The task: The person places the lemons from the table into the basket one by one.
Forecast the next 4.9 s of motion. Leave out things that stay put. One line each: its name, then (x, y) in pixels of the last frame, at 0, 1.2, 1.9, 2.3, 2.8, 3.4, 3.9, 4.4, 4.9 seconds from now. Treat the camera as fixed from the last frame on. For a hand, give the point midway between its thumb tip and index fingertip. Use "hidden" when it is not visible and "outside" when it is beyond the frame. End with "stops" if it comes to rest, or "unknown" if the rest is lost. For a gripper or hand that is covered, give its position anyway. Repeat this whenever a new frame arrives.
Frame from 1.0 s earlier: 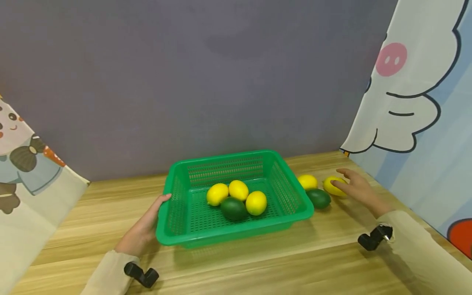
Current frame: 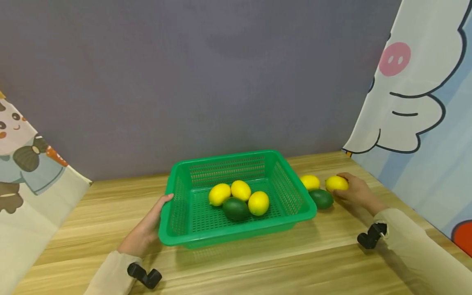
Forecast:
yellow lemon: (337, 185) (329, 166) (313, 152) (298, 148) (279, 148) (265, 154) (261, 166) (260, 174) (260, 182)
right hand: (339, 185) (329, 165) (313, 151) (298, 147) (278, 147) (264, 154) (259, 165) (258, 173) (258, 183)

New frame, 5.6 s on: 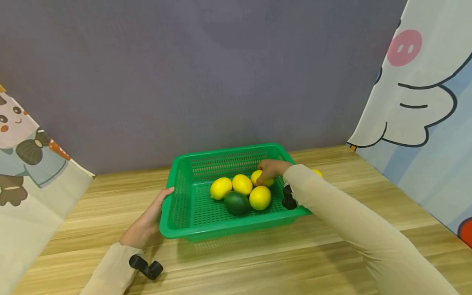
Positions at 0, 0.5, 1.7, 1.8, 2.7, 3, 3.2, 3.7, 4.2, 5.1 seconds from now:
right hand: (260, 179) (261, 180) (275, 152) (281, 150) (314, 157) (319, 169) (320, 175) (326, 184) (324, 191) (322, 192)

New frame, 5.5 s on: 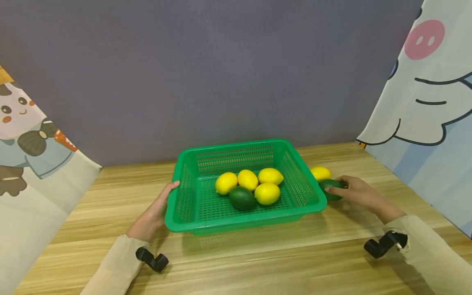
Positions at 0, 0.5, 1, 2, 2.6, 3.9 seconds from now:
dark green lemon: (331, 190) (332, 185) (332, 174) (314, 151) (298, 145) (253, 137)
right hand: (333, 187) (336, 182) (336, 171) (317, 148) (301, 141) (255, 135)

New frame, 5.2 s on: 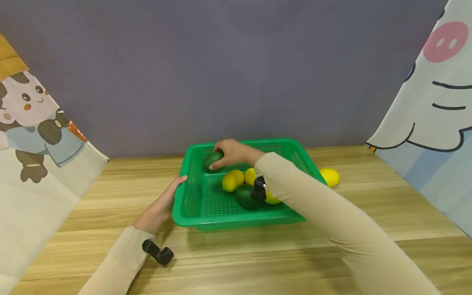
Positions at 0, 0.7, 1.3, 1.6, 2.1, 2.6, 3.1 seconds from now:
dark green lemon: (214, 162) (210, 187) (212, 199) (212, 200) (214, 200) (216, 196) (216, 196)
right hand: (213, 163) (210, 189) (210, 200) (211, 202) (214, 199) (222, 182) (251, 162)

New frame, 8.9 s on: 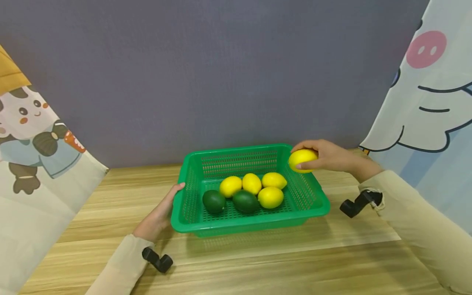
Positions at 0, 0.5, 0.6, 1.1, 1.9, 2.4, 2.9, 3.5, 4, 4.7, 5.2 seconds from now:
yellow lemon: (304, 161) (291, 177) (288, 180) (283, 192) (283, 198) (285, 199) (285, 201) (284, 206) stops
right hand: (297, 162) (284, 179) (282, 181) (276, 193) (276, 199) (277, 201) (278, 205) (280, 212) stops

